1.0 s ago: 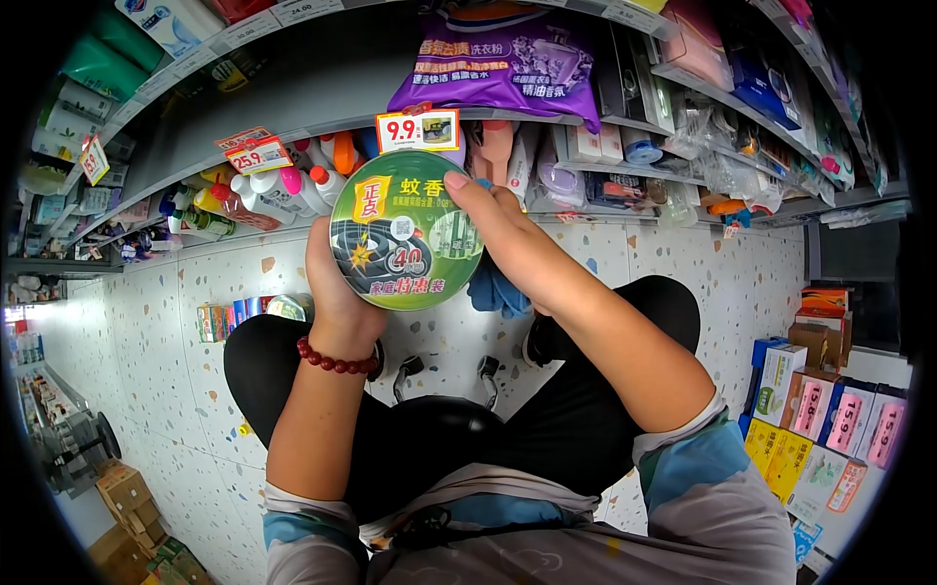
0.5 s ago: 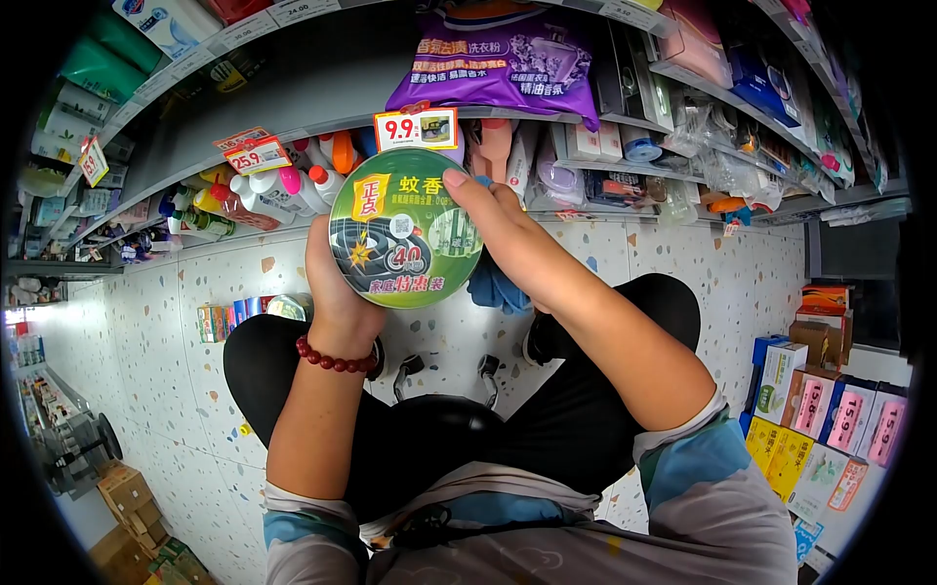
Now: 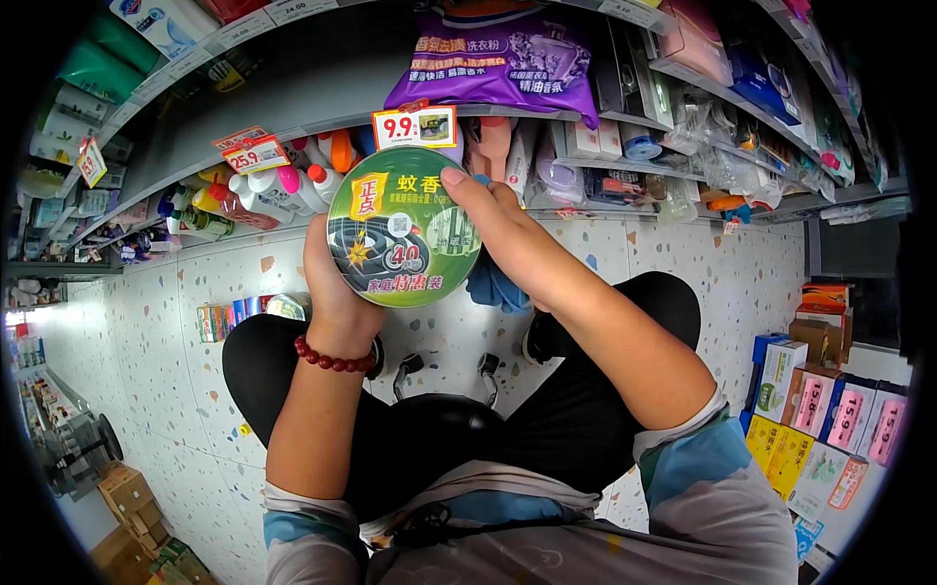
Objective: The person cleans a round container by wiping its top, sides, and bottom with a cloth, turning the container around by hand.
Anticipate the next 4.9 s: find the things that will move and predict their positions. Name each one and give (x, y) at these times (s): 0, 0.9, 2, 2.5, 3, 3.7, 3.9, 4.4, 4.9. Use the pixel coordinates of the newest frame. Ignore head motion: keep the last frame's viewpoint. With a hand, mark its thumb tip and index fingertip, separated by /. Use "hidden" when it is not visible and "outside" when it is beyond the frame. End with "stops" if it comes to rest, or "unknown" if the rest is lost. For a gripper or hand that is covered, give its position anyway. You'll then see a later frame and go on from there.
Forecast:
round green mosquito coil tub: (404, 227) (404, 228) (404, 229) (413, 206) (388, 189) (423, 183) (430, 182) (387, 185) (391, 192)
blue cloth: (496, 279) (496, 281) (497, 280) (525, 242) (524, 245) (524, 251) (519, 253) (506, 237) (499, 247)
left hand: (332, 210)/(368, 197) (329, 214)/(370, 194) (334, 210)/(373, 196) (337, 189)/(390, 171) (319, 200)/(403, 166) (322, 189)/(419, 158) (312, 191)/(414, 162) (322, 203)/(361, 159) (339, 212)/(374, 171)
right hand: (454, 174)/(463, 206) (452, 176)/(462, 204) (452, 175)/(464, 204) (513, 117)/(455, 158) (484, 156)/(455, 153) (483, 154)/(468, 146) (488, 141)/(467, 145) (483, 151)/(472, 158) (471, 164)/(466, 168)

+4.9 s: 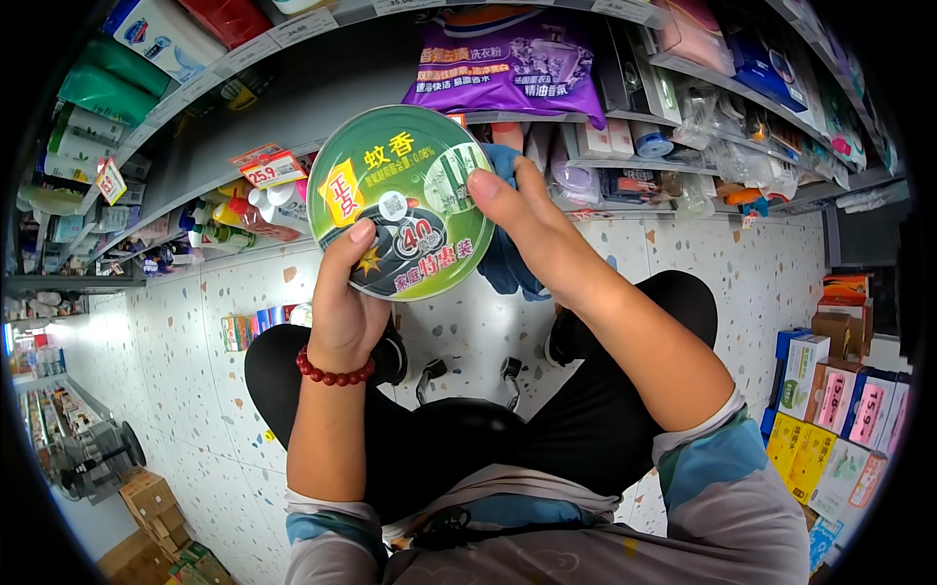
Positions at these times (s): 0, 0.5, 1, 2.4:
round green mosquito coil tub: (401, 202) (402, 202) (400, 201) (334, 435)
blue cloth: (508, 252) (504, 261) (507, 266) (417, 431)
left hand: (352, 223)/(385, 183) (362, 220)/(398, 190) (346, 215)/(381, 175) (318, 446)/(333, 433)
right hand: (473, 172)/(475, 176) (474, 167)/(469, 178) (494, 152)/(467, 154) (404, 406)/(407, 411)

